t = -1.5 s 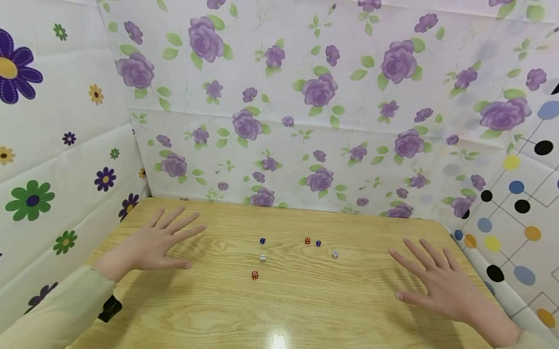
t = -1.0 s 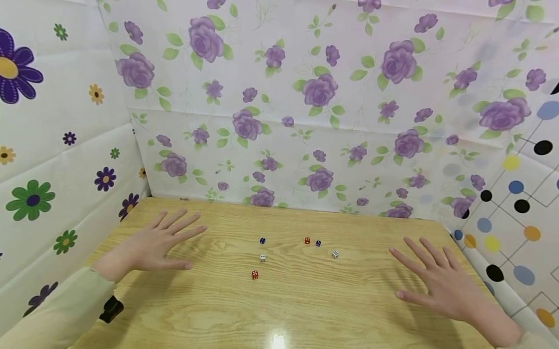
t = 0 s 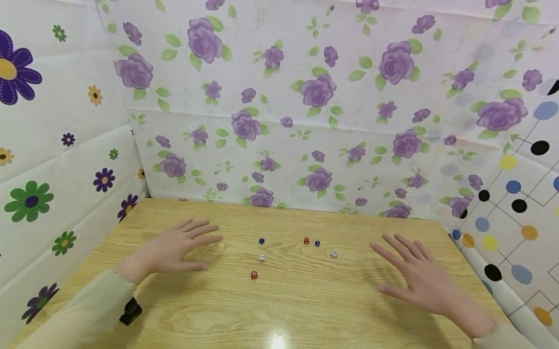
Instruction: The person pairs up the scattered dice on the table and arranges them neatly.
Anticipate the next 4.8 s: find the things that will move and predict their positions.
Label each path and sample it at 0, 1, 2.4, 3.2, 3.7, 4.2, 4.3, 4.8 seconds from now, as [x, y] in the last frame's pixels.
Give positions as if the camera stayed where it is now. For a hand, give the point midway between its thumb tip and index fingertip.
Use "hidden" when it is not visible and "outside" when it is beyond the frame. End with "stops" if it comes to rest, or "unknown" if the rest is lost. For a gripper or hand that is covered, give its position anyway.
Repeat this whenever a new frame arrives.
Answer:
red die: [254, 275] [254, 275] [254, 275] [265, 281] [273, 286] [282, 291] [285, 293] [292, 298]
left hand: [213, 249] [240, 263] [252, 274] [262, 281] [270, 285] [278, 289] [281, 291] [286, 296]
right hand: [370, 263] [338, 274] [318, 282] [309, 284] [302, 286] [297, 287] [296, 287] [295, 293]

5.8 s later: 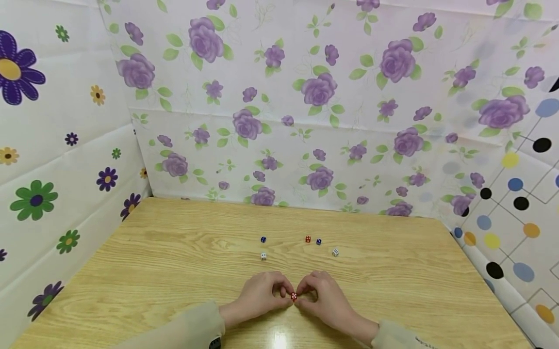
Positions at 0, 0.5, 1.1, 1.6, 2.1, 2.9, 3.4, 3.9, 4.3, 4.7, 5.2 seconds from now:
red die: [307, 238] [307, 238] [307, 238] [307, 238] [307, 238] [307, 239] [308, 238] [309, 238] [309, 242] [307, 254] [310, 273]
right hand: [292, 295] [292, 295] [291, 296] [301, 260] [303, 233] [304, 236] [304, 237] [305, 237] [305, 241] [303, 253] [306, 272]

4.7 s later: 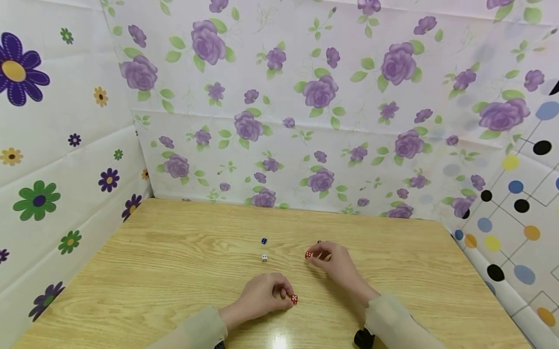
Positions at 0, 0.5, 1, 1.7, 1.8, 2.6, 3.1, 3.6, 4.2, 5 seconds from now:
red die: [308, 255] [311, 275] [310, 290] [308, 294] [308, 295] [304, 300] stops
right hand: [304, 254] [307, 274] [306, 288] [305, 293] [305, 294] [301, 298] stops

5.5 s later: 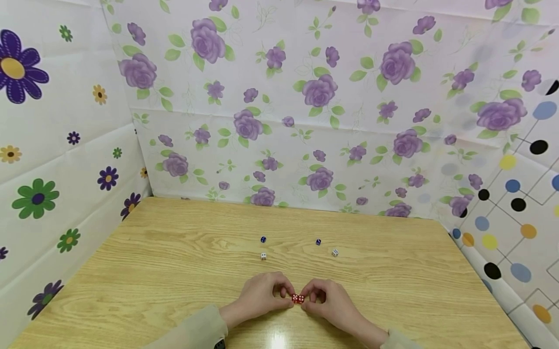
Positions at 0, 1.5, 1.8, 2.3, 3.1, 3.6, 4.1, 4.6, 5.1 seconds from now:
white die: [263, 257] [263, 257] [263, 257] [263, 257] [265, 257] [269, 259] [272, 263] [278, 270] [286, 277]

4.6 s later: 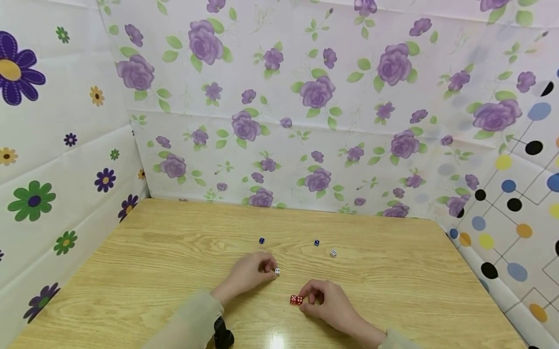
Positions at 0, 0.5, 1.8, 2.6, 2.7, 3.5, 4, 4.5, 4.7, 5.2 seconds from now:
white die: [277, 271] [285, 278] [290, 283] stops
left hand: [273, 270] [280, 276] [285, 281] stops
right hand: [296, 299] [297, 299] [296, 298] [296, 299] [296, 299] [298, 297] [323, 256] [329, 250] stops

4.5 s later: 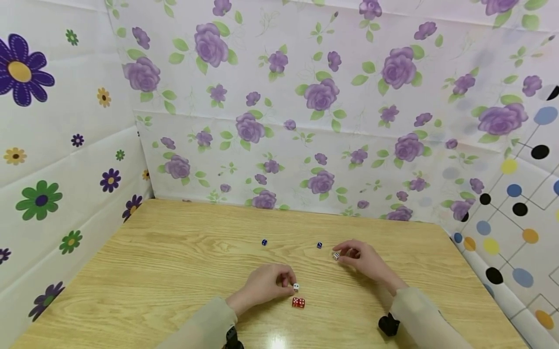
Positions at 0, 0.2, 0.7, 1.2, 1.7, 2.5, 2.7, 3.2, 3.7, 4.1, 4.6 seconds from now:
white die: [335, 256] [335, 256] [336, 257] [336, 257] [334, 259] [322, 271] [316, 276] [309, 283] [306, 285] stops
right hand: [332, 252] [331, 253] [331, 253] [331, 255] [330, 258] [317, 270] [312, 275] [305, 282] [303, 284] stops

